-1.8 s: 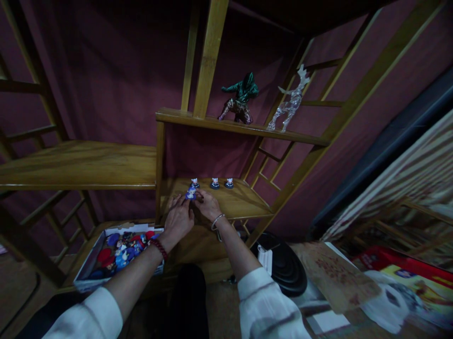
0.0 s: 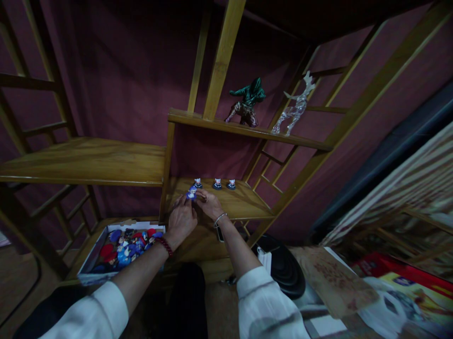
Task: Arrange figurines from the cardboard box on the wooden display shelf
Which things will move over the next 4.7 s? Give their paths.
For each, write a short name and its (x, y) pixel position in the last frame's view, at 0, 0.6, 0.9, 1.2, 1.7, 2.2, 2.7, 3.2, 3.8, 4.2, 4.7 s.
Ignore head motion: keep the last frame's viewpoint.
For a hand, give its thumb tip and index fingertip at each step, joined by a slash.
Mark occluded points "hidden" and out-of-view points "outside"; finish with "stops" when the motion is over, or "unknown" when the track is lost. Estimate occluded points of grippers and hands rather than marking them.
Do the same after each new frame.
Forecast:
left hand: (192, 209)/(193, 200) (192, 209)/(192, 200) (192, 209)/(193, 200) (191, 209)/(192, 200) (191, 211)/(193, 201) (190, 219)/(195, 210) (186, 225)/(193, 218) (183, 233)/(190, 224) (172, 243)/(180, 233) (163, 249)/(171, 242) (147, 257)/(156, 251)
right hand: (195, 201)/(193, 190) (195, 201)/(192, 190) (195, 201)/(193, 190) (195, 201)/(193, 191) (196, 199)/(195, 192) (198, 203)/(195, 199) (194, 212)/(190, 207) (189, 221)/(185, 215) (179, 235)/(175, 227) (170, 242)/(165, 236) (154, 255)/(147, 245)

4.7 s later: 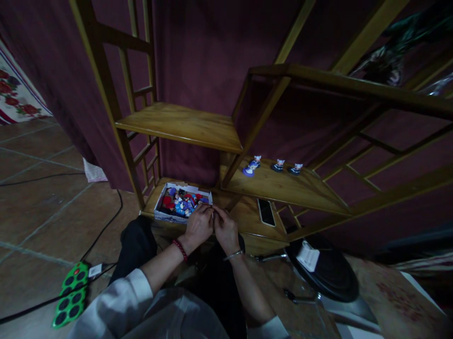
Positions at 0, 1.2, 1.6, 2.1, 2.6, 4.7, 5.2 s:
left hand: (211, 215)/(217, 212) (183, 218)/(185, 214) (177, 213)/(177, 212) (174, 210)/(173, 211) (171, 210)/(173, 207) unknown
right hand: (217, 215)/(211, 206) (189, 220)/(181, 212) (180, 217)/(175, 212) (181, 216)/(175, 213) (181, 213)/(179, 212) (184, 210)/(181, 209) (184, 210)/(182, 208)

